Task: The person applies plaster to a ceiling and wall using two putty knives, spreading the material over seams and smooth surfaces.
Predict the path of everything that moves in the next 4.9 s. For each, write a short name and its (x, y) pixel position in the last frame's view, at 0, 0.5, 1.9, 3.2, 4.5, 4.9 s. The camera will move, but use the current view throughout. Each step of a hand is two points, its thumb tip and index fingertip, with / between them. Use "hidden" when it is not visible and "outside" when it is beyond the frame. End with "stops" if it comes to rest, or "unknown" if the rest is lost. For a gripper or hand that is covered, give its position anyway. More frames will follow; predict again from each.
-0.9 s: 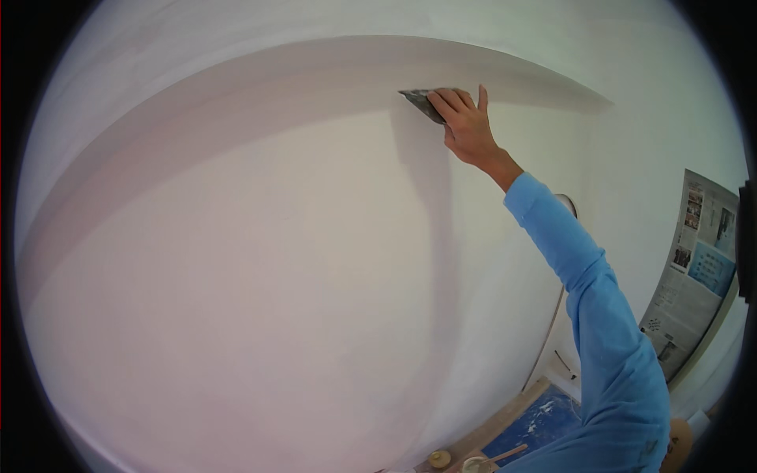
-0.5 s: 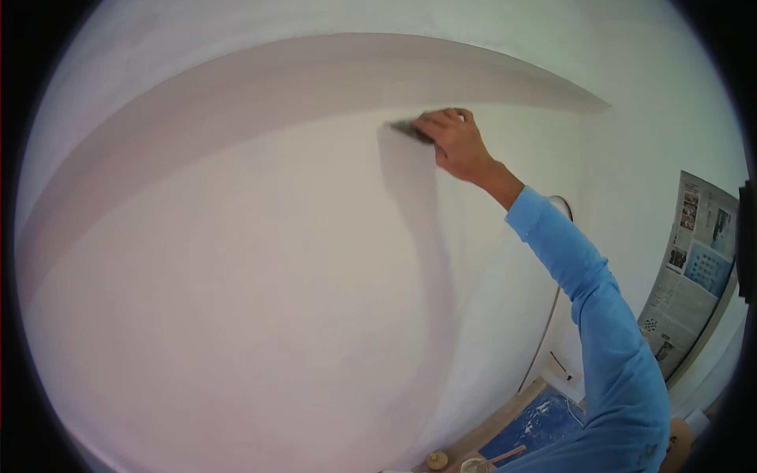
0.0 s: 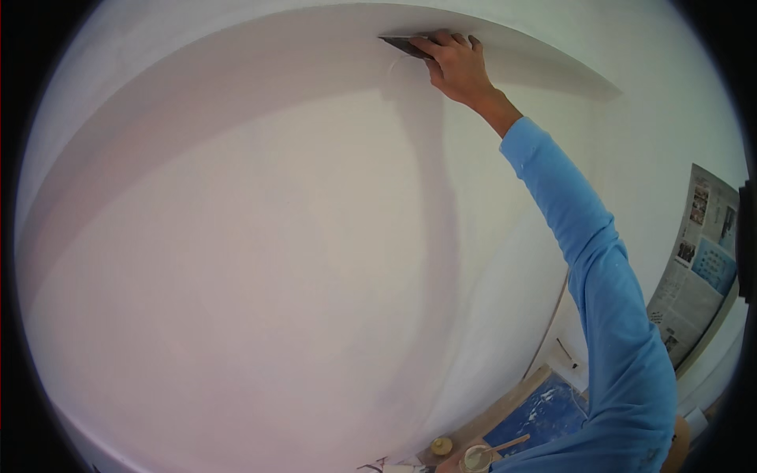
dark steel putty knife: (408, 45) (427, 117) (442, 300) (436, 403) (345, 103) (332, 81)
plaster-loaded putty knife: (403, 468) (404, 470) (412, 472) (404, 401) outside outside
left hand: (395, 471)/(399, 469) outside outside (398, 421)/(393, 407) outside outside
right hand: (435, 60)/(414, 41) (452, 132)/(432, 114) (441, 320)/(443, 292) (445, 394)/(434, 387) (376, 120)/(345, 97) (368, 91)/(340, 70)

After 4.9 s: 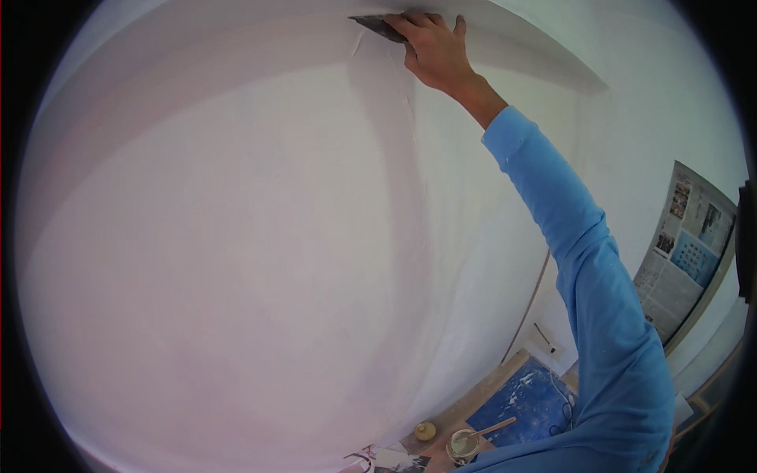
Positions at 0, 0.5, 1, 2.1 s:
dark steel putty knife: (382, 26) (391, 95) (420, 180) (429, 284)
plaster-loaded putty knife: (400, 462) (398, 468) (400, 457) (419, 397)
left hand: (386, 469)/(392, 472) outside (384, 463)/(391, 468) (397, 406)/(399, 395)
right hand: (412, 40)/(391, 19) (417, 113)/(395, 93) (433, 201)/(421, 174) (443, 300)/(429, 280)

